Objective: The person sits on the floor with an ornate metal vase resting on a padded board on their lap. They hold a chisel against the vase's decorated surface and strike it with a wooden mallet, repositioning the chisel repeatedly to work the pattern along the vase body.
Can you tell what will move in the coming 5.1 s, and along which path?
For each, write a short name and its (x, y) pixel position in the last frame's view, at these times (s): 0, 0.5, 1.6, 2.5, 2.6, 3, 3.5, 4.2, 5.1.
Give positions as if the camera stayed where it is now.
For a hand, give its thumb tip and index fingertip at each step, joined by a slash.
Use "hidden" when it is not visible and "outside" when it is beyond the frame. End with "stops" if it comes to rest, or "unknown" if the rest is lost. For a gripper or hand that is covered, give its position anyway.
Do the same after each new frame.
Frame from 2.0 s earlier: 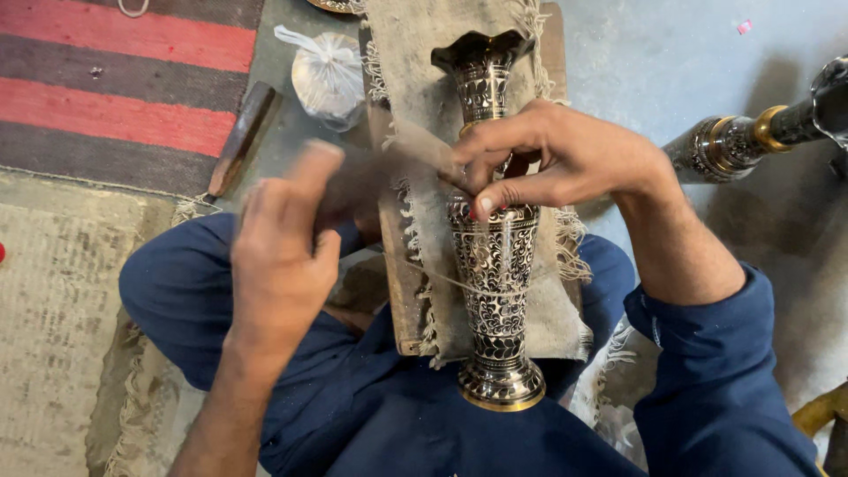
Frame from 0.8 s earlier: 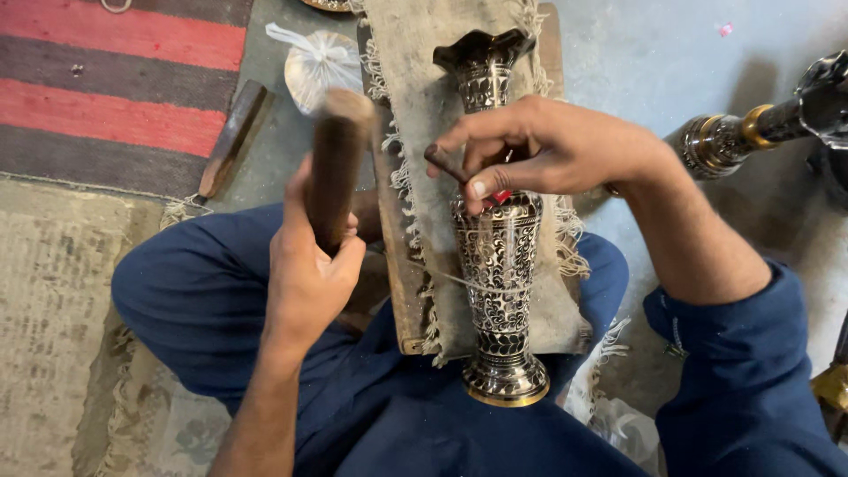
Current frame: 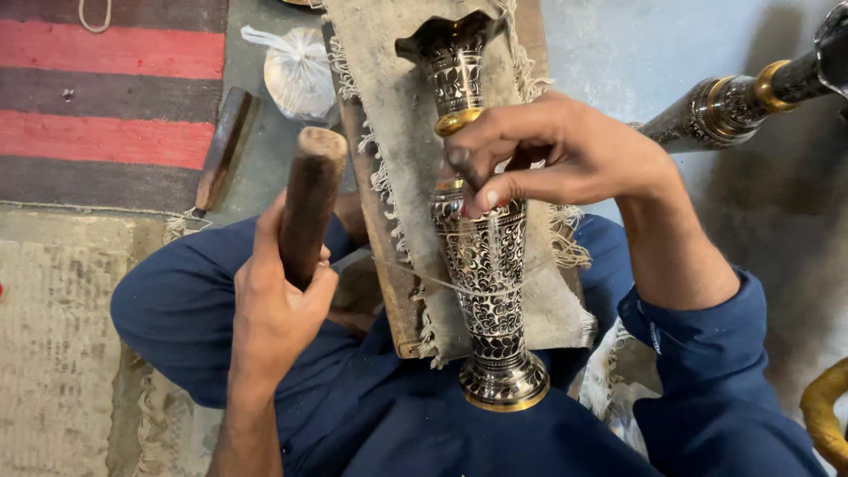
dark wooden mallet stick: (306, 212) (196, 177) (332, 186) (317, 181) (288, 173) (281, 173) (309, 177) (366, 362) (370, 364)
small metal chisel: (469, 174) (460, 180) (460, 185) (454, 169) (446, 162) (447, 167) (481, 135) hidden hidden
left hand: (326, 262)/(290, 192) (301, 229)/(250, 165) (290, 219)/(279, 143) (288, 220)/(288, 125) (295, 221)/(272, 121) (318, 222)/(268, 144) (288, 226)/(282, 141) (370, 394)/(382, 344) outside
right hand: (493, 202)/(457, 158) (477, 212)/(441, 158) (481, 215)/(433, 169) (478, 192)/(429, 159) (472, 185)/(421, 144) (469, 189)/(421, 153) (485, 144)/(469, 108) (422, 191)/(420, 151) (534, 347)/(542, 323)

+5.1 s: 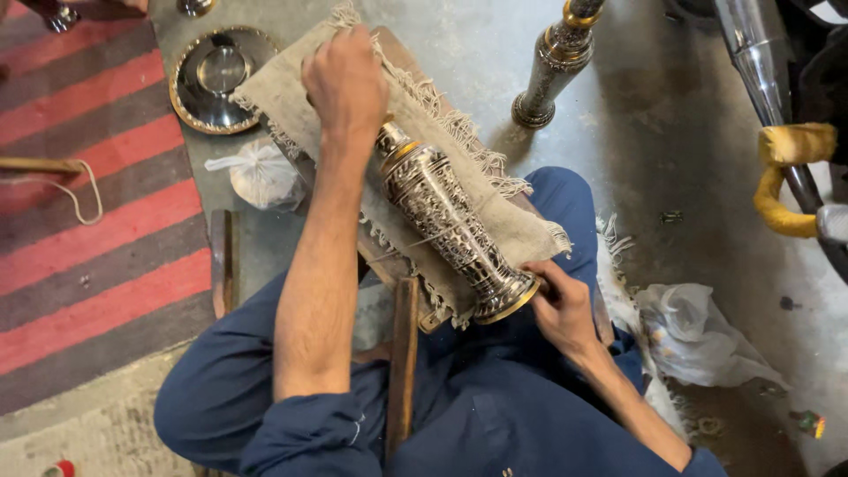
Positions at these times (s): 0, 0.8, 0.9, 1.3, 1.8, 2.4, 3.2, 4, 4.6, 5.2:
dark wooden mallet stick: (401, 364) (401, 364) (401, 364) (401, 364) (401, 364) (401, 364) (401, 364) (401, 364) (401, 364) (407, 313)
small metal chisel: hidden hidden hidden hidden hidden hidden (519, 201) (541, 179) (558, 163) (524, 168)
ornate engraved metal vase: (432, 199) (426, 201) (426, 200) (422, 199) (434, 195) (425, 173) (394, 158) stops
left hand: (381, 30)/(369, 21) (343, 41)/(334, 25) (341, 53)/(328, 18) (276, 64)/(237, 19) (321, 132)/(293, 93) (377, 139)/(334, 97) (386, 234)/(385, 221) (377, 251)/(367, 230) (464, 277)/(482, 240) (437, 344)/(422, 321)
right hand: (522, 276)/(516, 253) (516, 266)/(506, 242) (510, 263)/(504, 240) (506, 265)/(503, 235) (514, 274)/(513, 252) (506, 247)/(521, 230) (519, 213)/(509, 196) (465, 143)/(462, 121) (550, 166)/(553, 160) (520, 171)/(518, 144)

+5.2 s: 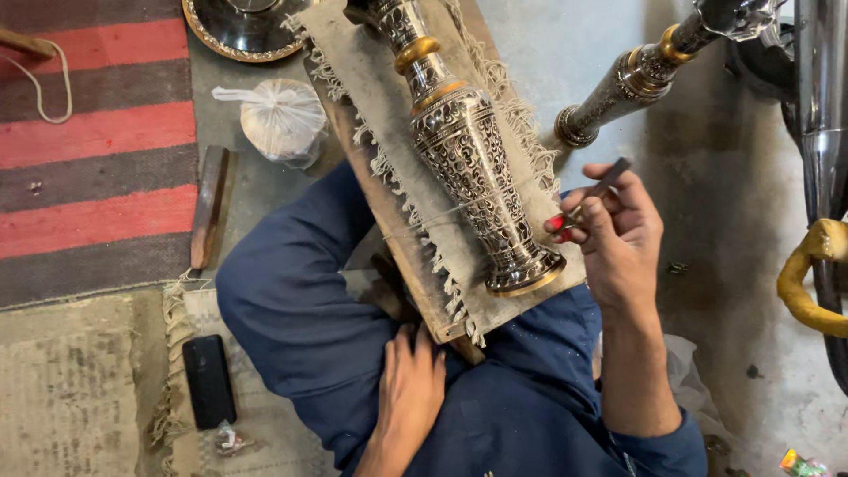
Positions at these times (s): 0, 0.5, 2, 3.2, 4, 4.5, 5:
dark wooden mallet stick: (417, 311) (405, 318) (400, 239) (385, 223) (394, 191) (405, 187) (455, 130)
small metal chisel: (591, 196) (546, 201) (521, 213) (517, 219) (521, 214) (522, 212) (529, 215)
left hand: (440, 349)/(428, 322) (431, 307)/(408, 271) (372, 256)/(395, 185) (366, 223)/(401, 156) (357, 192)/(410, 127) (370, 201)/(415, 134) (412, 200)/(418, 114)
right hand: (587, 199)/(590, 169) (535, 213)/(546, 176) (515, 227)/(527, 189) (512, 229)/(515, 202) (514, 230)/(525, 191) (514, 228)/(526, 186) (517, 230)/(534, 199)

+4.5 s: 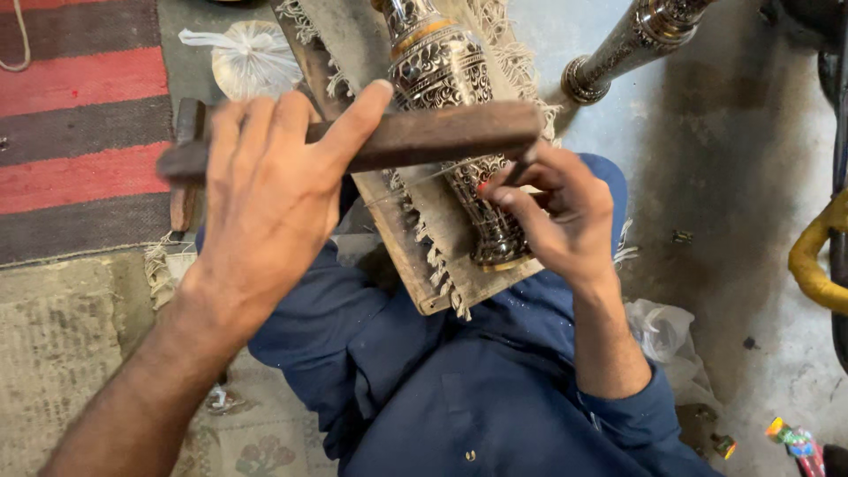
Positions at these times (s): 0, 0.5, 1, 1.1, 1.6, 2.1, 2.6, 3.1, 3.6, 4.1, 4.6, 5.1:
dark wooden mallet stick: (360, 142) (410, 75) (378, 141) (421, 113) (398, 126) (421, 83) (376, 114) (431, 86) (438, 81) (393, 100) (436, 57) (388, 84)
small metal chisel: (514, 174) (522, 177) (513, 190) (519, 182) (515, 186) (521, 173) (528, 164) (520, 178) (518, 178) (516, 178) (518, 173) (527, 162)
left hand: (337, 159)/(381, 76) (381, 158)/(380, 49) (345, 158)/(415, 79) (351, 154)/(419, 77) (364, 148)/(404, 54) (351, 138)/(420, 56) (323, 152)/(384, 58) (361, 152)/(418, 54) (353, 159)/(419, 52) (349, 130)/(425, 39) (367, 113)/outside (334, 121)/(401, 29)
right hand: (505, 192)/(520, 143) (509, 194)/(528, 158) (504, 196)/(514, 164) (507, 197)/(519, 159) (508, 196)/(516, 159) (503, 193)/(520, 152) (513, 185)/(523, 141) (504, 199)/(523, 156) (505, 196)/(519, 155) (506, 195)/(510, 159) (505, 195)/(515, 150) (514, 183)/(520, 137)

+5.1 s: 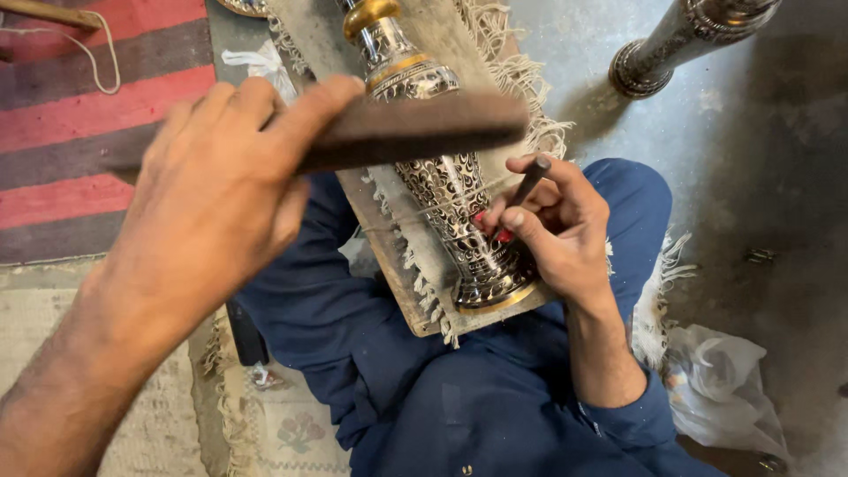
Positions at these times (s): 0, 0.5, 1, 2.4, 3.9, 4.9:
dark wooden mallet stick: (338, 138) (407, 86) (400, 126) (437, 88) (373, 321) (375, 322)
small metal chisel: (523, 189) (523, 203) (520, 208) (523, 199) (628, 157) (513, 206)
ornate engraved metal vase: (435, 166) (435, 166) (435, 166) (435, 166) (427, 132) (370, 169)
left hand: (295, 172)/(343, 85) (341, 185)/(376, 64) (333, 175)/(383, 80) (339, 146)/(427, 50) (559, 282)/(562, 252) (385, 347)/(373, 304)
right hand: (508, 213)/(517, 162) (505, 225)/(522, 176) (504, 230)/(519, 182) (505, 222)/(525, 174) (629, 163)/(635, 159) (503, 222)/(506, 178)

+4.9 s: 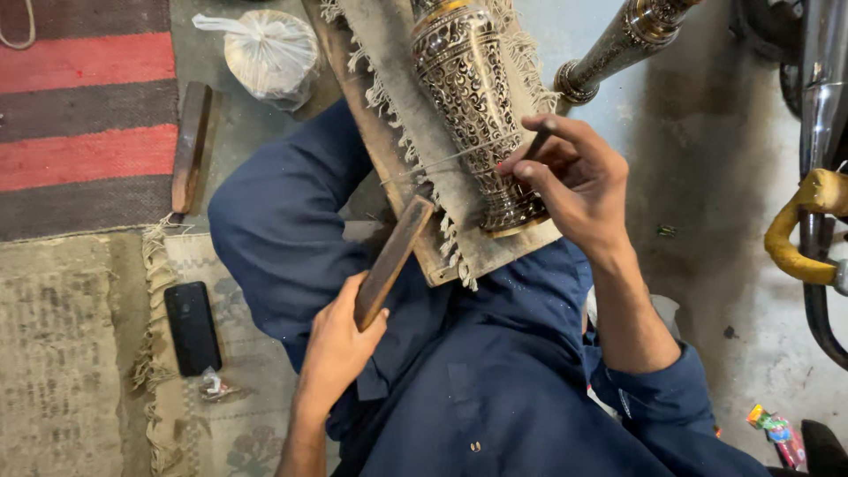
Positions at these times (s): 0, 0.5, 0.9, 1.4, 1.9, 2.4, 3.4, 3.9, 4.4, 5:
dark wooden mallet stick: (376, 285) (381, 193) (407, 134) (383, 154) (381, 142) (386, 121) (415, 104) (440, 92) (407, 89) (420, 68)
small metal chisel: (534, 147) (527, 151) (524, 152) (519, 158) (521, 159) (519, 160) (539, 145) (532, 153) stops
left hand: (386, 310)/(371, 270) (369, 237)/(358, 168) (364, 191)/(376, 98) (340, 159)/(391, 98) (332, 143)/(392, 86) (338, 129)/(394, 68) (367, 179)/(379, 82) (382, 124)/(461, 25) (365, 96)/(450, 28) (367, 95)/(442, 15)
right hand: (522, 164)/(531, 121) (514, 167)/(527, 133) (513, 168)/(529, 132) (512, 168)/(523, 131) (514, 170)/(524, 139) (515, 174)/(521, 139) (526, 164)/(541, 114) (517, 171)/(540, 131) (514, 172)/(528, 134) (516, 171)/(528, 131)

